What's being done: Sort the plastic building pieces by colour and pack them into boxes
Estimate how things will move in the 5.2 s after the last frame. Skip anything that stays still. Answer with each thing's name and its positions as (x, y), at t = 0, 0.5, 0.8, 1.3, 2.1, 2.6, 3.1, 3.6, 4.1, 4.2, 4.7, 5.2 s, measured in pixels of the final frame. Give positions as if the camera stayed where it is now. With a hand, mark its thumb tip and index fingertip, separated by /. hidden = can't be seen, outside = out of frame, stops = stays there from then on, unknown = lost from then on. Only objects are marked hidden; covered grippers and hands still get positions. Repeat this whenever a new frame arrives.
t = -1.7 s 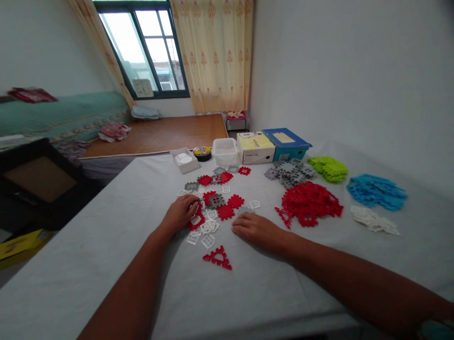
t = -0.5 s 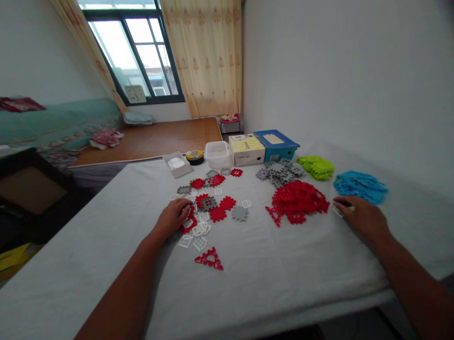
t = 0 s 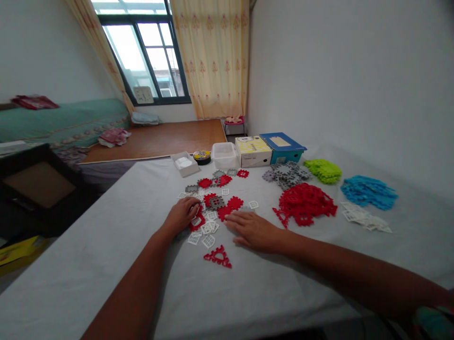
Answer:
solid red square tile: (224, 213) (231, 218) (231, 220) (235, 223) (269, 197) (286, 201) hidden hidden hidden hidden hidden hidden
solid grey square tile: (254, 212) (254, 212) (254, 212) (254, 212) (254, 212) (254, 212) (254, 212) (259, 218) (256, 224) stops
small white window piece: (253, 204) (253, 204) (253, 204) (253, 204) (253, 204) (253, 204) (255, 205) (257, 206) (262, 212) (263, 213) (271, 214) (365, 204)
right hand: (234, 241)/(224, 226) (235, 234)/(229, 227) (234, 229)/(230, 224) (241, 230)/(230, 216) (268, 208)/(258, 195) (282, 202)/(278, 197) (250, 213)/(246, 206) (257, 211)/(251, 207) (267, 216)/(256, 217) (267, 217)/(257, 216) (270, 217)/(267, 214) (364, 203)/(363, 205)

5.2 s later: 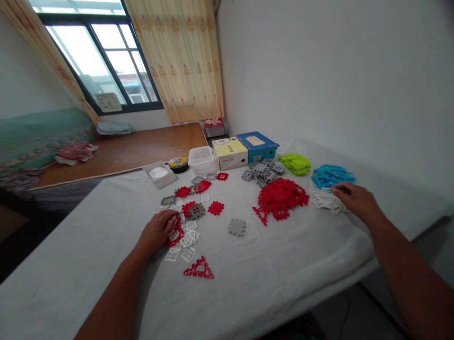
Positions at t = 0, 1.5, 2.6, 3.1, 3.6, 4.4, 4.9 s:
solid grey square tile: (237, 228) (237, 228) (258, 161) hidden hidden hidden hidden
red tile with four holes: (222, 177) (222, 177) (222, 177) (222, 177) (217, 202) (277, 197) hidden

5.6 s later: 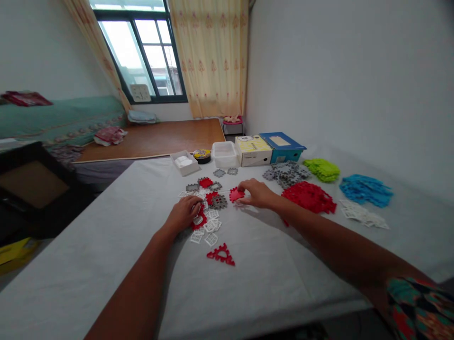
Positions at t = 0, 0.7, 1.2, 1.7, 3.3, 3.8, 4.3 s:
solid red square tile: (237, 195) (315, 193) hidden hidden hidden hidden hidden
red square tile: (234, 198) (234, 198) (236, 192) (243, 193) hidden hidden hidden
solid red square tile: (205, 182) (205, 182) (205, 182) (205, 182) (205, 182) (239, 182) (237, 203)
grey open frame tile: (192, 188) (192, 188) (192, 188) (192, 188) (192, 188) (215, 181) (216, 182)
left hand: (200, 205)/(203, 203) (200, 204)/(202, 202) (200, 205)/(203, 203) (200, 204)/(203, 203) (190, 187)/(191, 188) (217, 177)/(220, 182) (230, 169)/(232, 179)
right hand: (239, 202)/(240, 193) (306, 195)/(302, 187) (236, 199)/(235, 191) (247, 202)/(236, 186) (268, 241)/(257, 237) (256, 220)/(248, 220) (260, 224)/(251, 223)

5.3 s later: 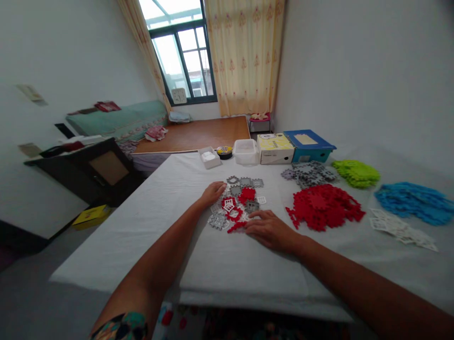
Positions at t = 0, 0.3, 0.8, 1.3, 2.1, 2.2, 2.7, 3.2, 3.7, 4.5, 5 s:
right hand: (252, 236)/(246, 236) (258, 217)/(253, 214) (230, 216)/(227, 216) (292, 199)/(289, 196) (308, 197)/(305, 195) (274, 203)/(269, 201) (252, 198)/(248, 194) (309, 173)/(310, 175) (290, 178)/(288, 177) (313, 158)/(313, 158) (260, 190)/(255, 186)

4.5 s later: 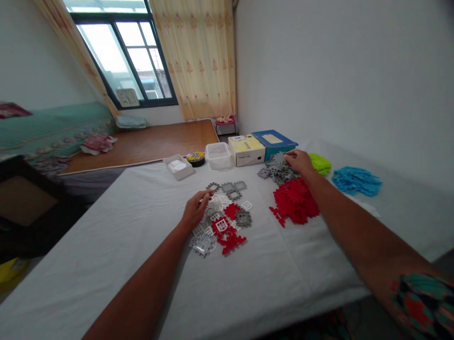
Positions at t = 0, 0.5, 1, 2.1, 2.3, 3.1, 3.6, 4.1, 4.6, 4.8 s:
solid red square tile: (232, 211) (232, 211) (232, 211) (232, 211) (232, 211) (232, 211) (232, 215) (260, 227) stops
dark grey perforated tile: (243, 219) (243, 219) (243, 219) (245, 218) (250, 218) (263, 177) hidden hidden hidden hidden
grey perforated tile: hidden hidden hidden hidden hidden hidden hidden (238, 216) (239, 216) (245, 206)
right hand: (284, 157)/(283, 157) (243, 196)/(237, 193) (243, 197)/(237, 189) (248, 230)/(239, 215) (246, 218)/(245, 212) (264, 179)/(259, 174) (232, 222)/(227, 213) (246, 209)/(244, 211) (242, 216)/(241, 210) (245, 200)/(247, 200)

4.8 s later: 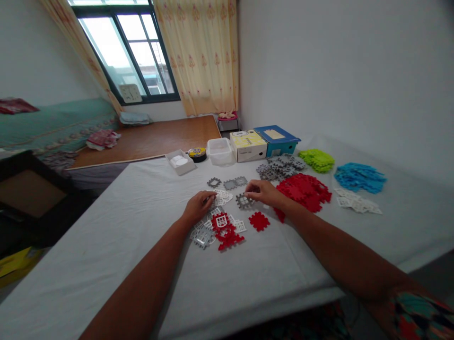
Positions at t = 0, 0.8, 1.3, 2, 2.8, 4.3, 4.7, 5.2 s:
grey square tile: (229, 184) (229, 184) (228, 185) (238, 184) hidden (270, 161) hidden hidden
right hand: (245, 195)/(247, 194) (244, 194)/(238, 189) (237, 191)/(232, 189) (241, 182)/(241, 181) (243, 193)/(243, 189) (268, 165)/(267, 156) (234, 198)/(228, 193) (230, 205)/(227, 203)

